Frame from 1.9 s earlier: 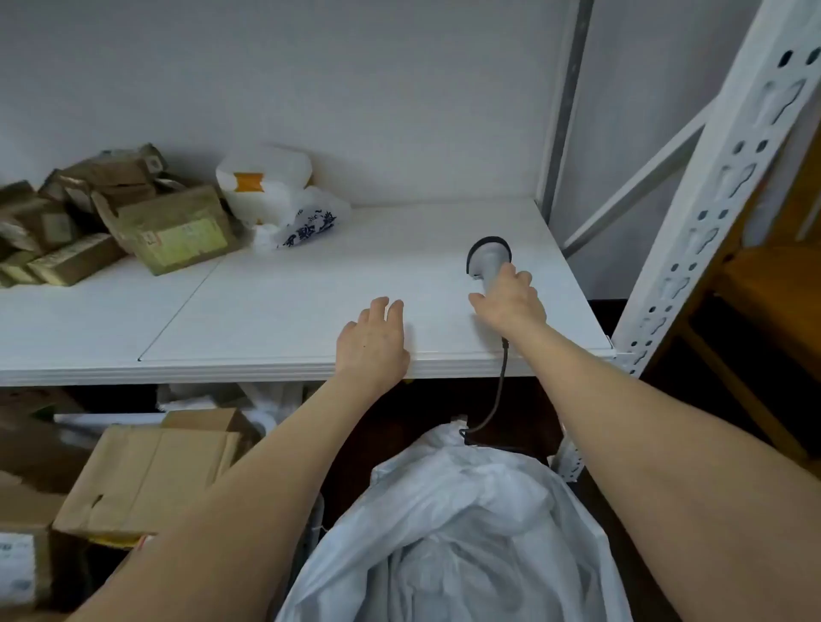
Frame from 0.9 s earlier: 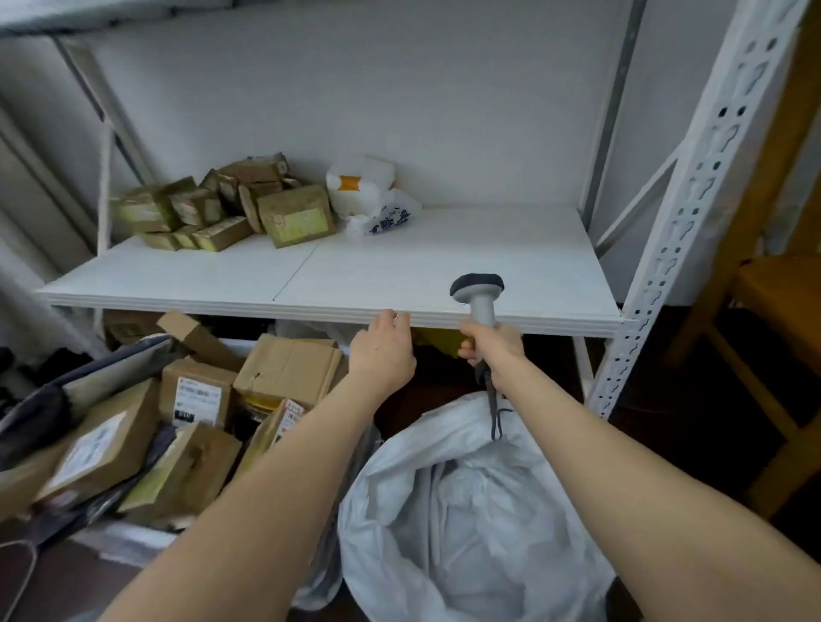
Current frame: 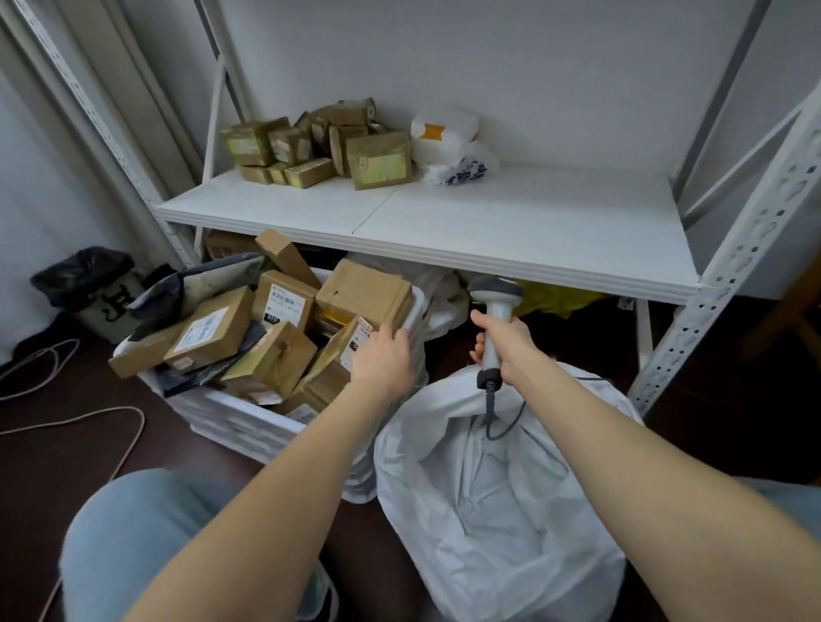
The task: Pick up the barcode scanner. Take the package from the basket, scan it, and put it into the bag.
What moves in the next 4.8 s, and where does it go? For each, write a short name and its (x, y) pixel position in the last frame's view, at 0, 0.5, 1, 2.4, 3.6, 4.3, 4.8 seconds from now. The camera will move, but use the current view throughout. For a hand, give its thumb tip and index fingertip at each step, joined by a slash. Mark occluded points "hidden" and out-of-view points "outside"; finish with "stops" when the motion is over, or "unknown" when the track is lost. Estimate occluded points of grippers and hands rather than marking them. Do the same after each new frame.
gray and black barcode scanner: (496, 317) (471, 204) (503, 274) (602, 369) (481, 336) (420, 359) (504, 341)
small cardboard box with white label: (339, 363) (339, 363) (339, 363) (339, 363) (339, 363) (355, 368) (439, 331)
left hand: (407, 361)/(400, 335) (410, 322)/(406, 299) (419, 341)/(415, 316) (476, 400)/(475, 377) (401, 314)/(391, 291) (358, 355)/(326, 351) (428, 357)/(421, 354)
right hand: (469, 317)/(482, 325) (445, 213)/(456, 207) (484, 286)/(497, 288) (574, 369)/(587, 372) (459, 339)/(467, 342) (400, 368)/(409, 363) (477, 335)/(485, 332)

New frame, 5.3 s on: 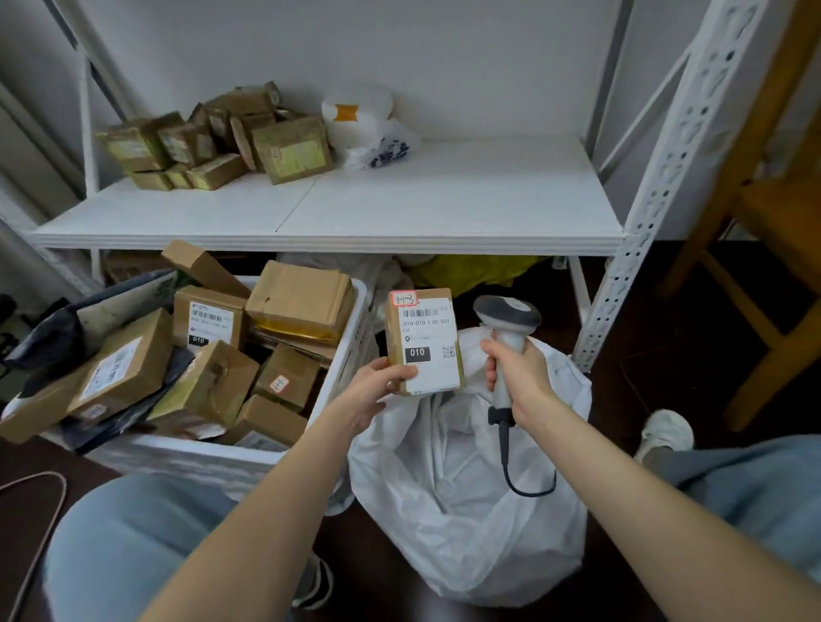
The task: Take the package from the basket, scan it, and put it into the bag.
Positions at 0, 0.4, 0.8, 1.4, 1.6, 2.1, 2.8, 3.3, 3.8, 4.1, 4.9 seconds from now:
gray and black barcode scanner: (508, 339) (477, 390) (474, 402) (478, 403) (480, 403) (484, 397) (479, 370) (461, 349) (387, 301) (373, 302) (453, 269)
small cardboard box with white label: (423, 341) (424, 369) (422, 377) (424, 377) (430, 376) (435, 377) (439, 403) (426, 423) stops
cardboard box with yellow tape: (300, 301) (300, 301) (300, 301) (300, 301) (300, 301) (300, 301) (300, 301) (300, 301) (300, 301) (310, 303) (370, 284)
left hand: (417, 374)/(408, 366) (426, 404)/(416, 387) (425, 409)/(414, 392) (428, 408)/(415, 394) (431, 409)/(417, 393) (436, 408)/(426, 394) (435, 427)/(414, 397) (412, 381)/(411, 364) (290, 294)/(261, 275) (285, 281)/(257, 277) (313, 274)/(308, 276)
right hand: (483, 345)/(486, 342) (451, 393)/(456, 399) (448, 415)/(451, 423) (453, 416)/(455, 424) (456, 416)/(458, 423) (459, 407)/(460, 415) (460, 372)/(462, 381) (443, 353)/(444, 359) (368, 304)/(375, 305) (351, 306)/(362, 304) (426, 260)/(437, 266)

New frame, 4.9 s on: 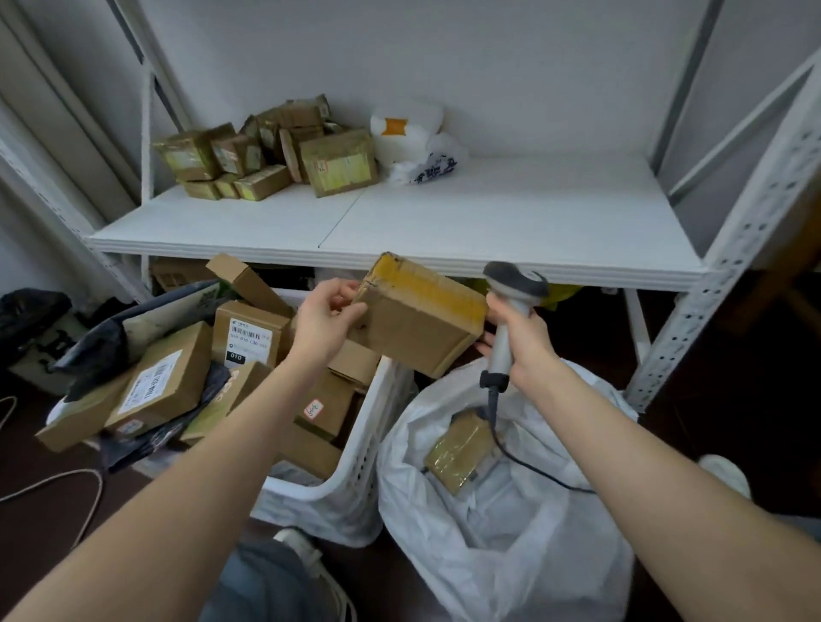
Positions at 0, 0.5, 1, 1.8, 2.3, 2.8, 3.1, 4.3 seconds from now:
gray and black barcode scanner: (512, 305) (619, 340) (586, 381) (560, 382) (563, 372) (561, 395) (531, 449) (537, 488)
cardboard box with yellow tape: (417, 314) (502, 362) (486, 372) (466, 345) (490, 363) (469, 395) (476, 410) (471, 421)
left hand: (359, 303)/(353, 305) (446, 306)/(464, 328) (449, 365)/(447, 369) (453, 368)/(390, 341) (461, 377)/(442, 392) (448, 410)/(433, 393) (463, 430)/(443, 405) (457, 441)/(434, 416)
right hand: (482, 295)/(492, 299) (572, 362)/(588, 339) (546, 385)/(564, 376) (519, 369)/(539, 370) (522, 382)/(554, 364) (529, 397)/(539, 391) (500, 449)/(503, 457) (503, 496)/(513, 526)

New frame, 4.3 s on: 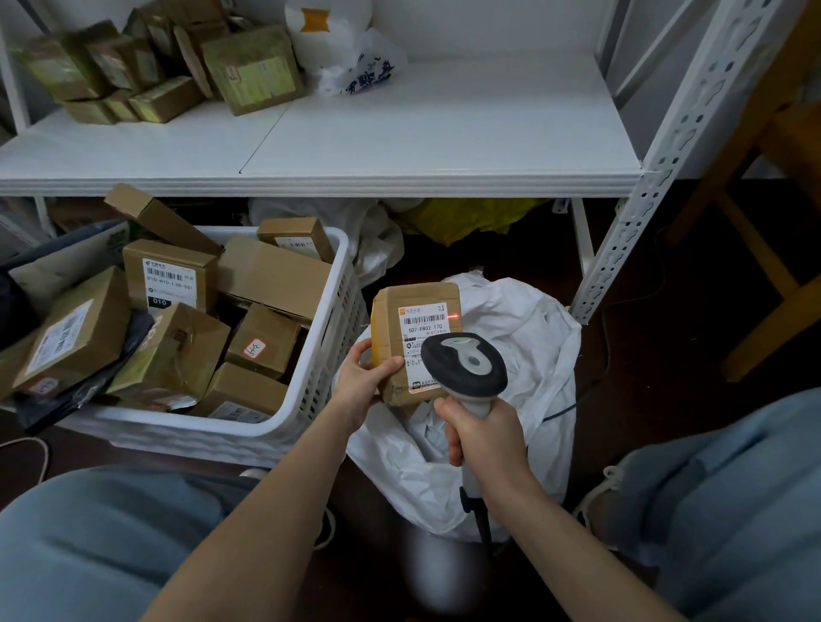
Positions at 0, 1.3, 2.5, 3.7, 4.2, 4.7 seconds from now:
gray and black barcode scanner: (470, 391) (501, 304) (283, 277) (438, 292) (512, 343) (477, 398)
cardboard box with yellow tape: (417, 342) (478, 357) (490, 353) stops
flat cardboard box with white label: (171, 280) (171, 280) (193, 284) (344, 264) (426, 328) (430, 364)
left hand: (401, 361)/(379, 341) (470, 356)/(458, 358) (168, 270)/(178, 236) (287, 199)/(275, 195) (398, 343)/(387, 320) (411, 380)/(397, 358)
right hand: (439, 403)/(447, 428) (478, 307)/(481, 316) (257, 286)/(262, 293) (396, 303)/(408, 294) (473, 347)/(479, 343) (444, 411)/(448, 427)

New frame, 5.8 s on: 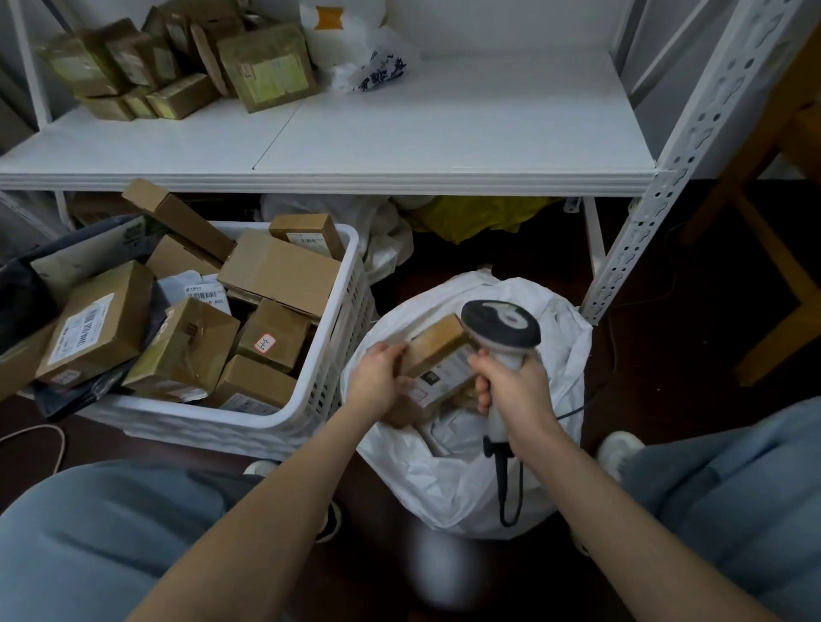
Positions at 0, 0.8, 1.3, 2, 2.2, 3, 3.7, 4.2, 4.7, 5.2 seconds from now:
gray and black barcode scanner: (502, 355) (482, 339) (379, 300) (266, 318) (277, 313) (300, 280) (380, 266) (495, 312) (498, 336) (531, 342)
flat cardboard box with white label: (430, 369) (442, 449) (433, 440) stops
taped cardboard box with white lettering: (183, 350) (183, 350) (183, 350) (204, 338) (217, 335) (229, 318) (292, 271) (427, 287) (418, 327) (429, 335)
left hand: (410, 378)/(407, 341) (425, 434)/(437, 405) (312, 317)/(319, 293) (181, 330)/(181, 327) (214, 347)/(181, 345) (197, 306)/(171, 268) (258, 262)/(245, 246) (426, 308)/(419, 278) (400, 328)/(396, 342) (406, 356)/(394, 341)
right hand: (469, 360)/(473, 364) (459, 348)/(464, 352) (356, 309)/(358, 314) (243, 332)/(241, 337) (251, 325)/(255, 328) (267, 287)/(287, 284) (347, 265)/(353, 264) (453, 298)/(454, 303) (461, 345)/(470, 331) (496, 344)/(505, 339)

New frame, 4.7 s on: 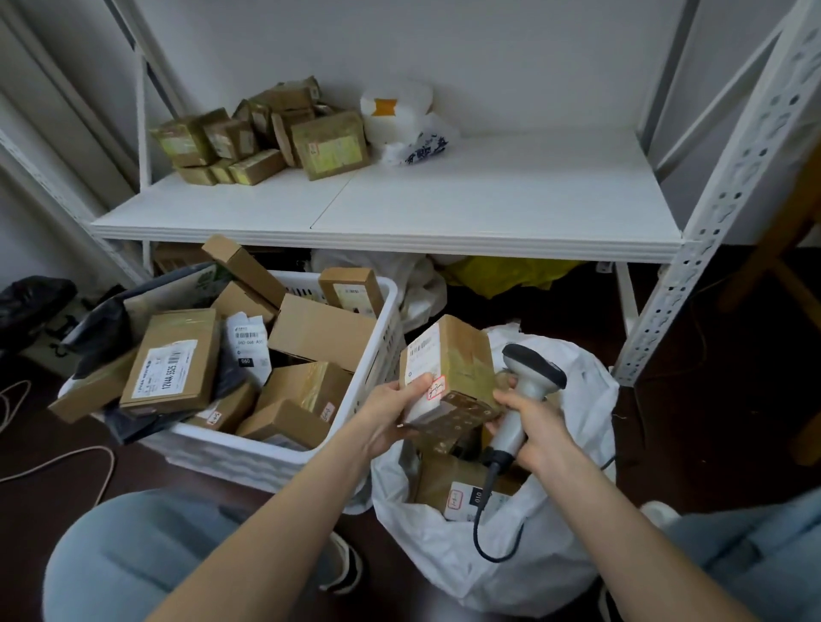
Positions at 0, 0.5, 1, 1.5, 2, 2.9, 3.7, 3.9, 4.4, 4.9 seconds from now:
gray and black barcode scanner: (526, 391) (559, 399) (509, 467) (509, 472) (506, 471) (516, 390) (530, 353) (528, 359) (495, 366) (497, 374)
taped cardboard box with white lettering: (449, 377) (459, 385) (454, 414) (457, 420) (455, 422) (462, 387) (498, 357) (490, 353) (480, 345) (480, 345)
large white woven bag: (494, 468) (494, 468) (494, 468) (494, 468) (494, 468) (494, 468) (494, 468) (494, 468) (494, 468) (505, 424)
left hand: (433, 377)/(428, 390) (437, 404)/(425, 389) (442, 432)/(419, 417) (449, 439)/(429, 423) (446, 441)/(429, 427) (447, 381)/(442, 396) (496, 382)/(491, 353) (488, 382)/(485, 356) (460, 347)/(438, 332) (440, 319)/(441, 323)
right hand: (489, 397)/(499, 384) (523, 398)/(532, 394) (474, 471)/(482, 506) (473, 475)/(478, 506) (473, 477)/(481, 511) (490, 390)/(492, 393) (508, 356)/(513, 353) (505, 361)/(511, 359) (477, 374)/(485, 368) (480, 381)/(492, 374)

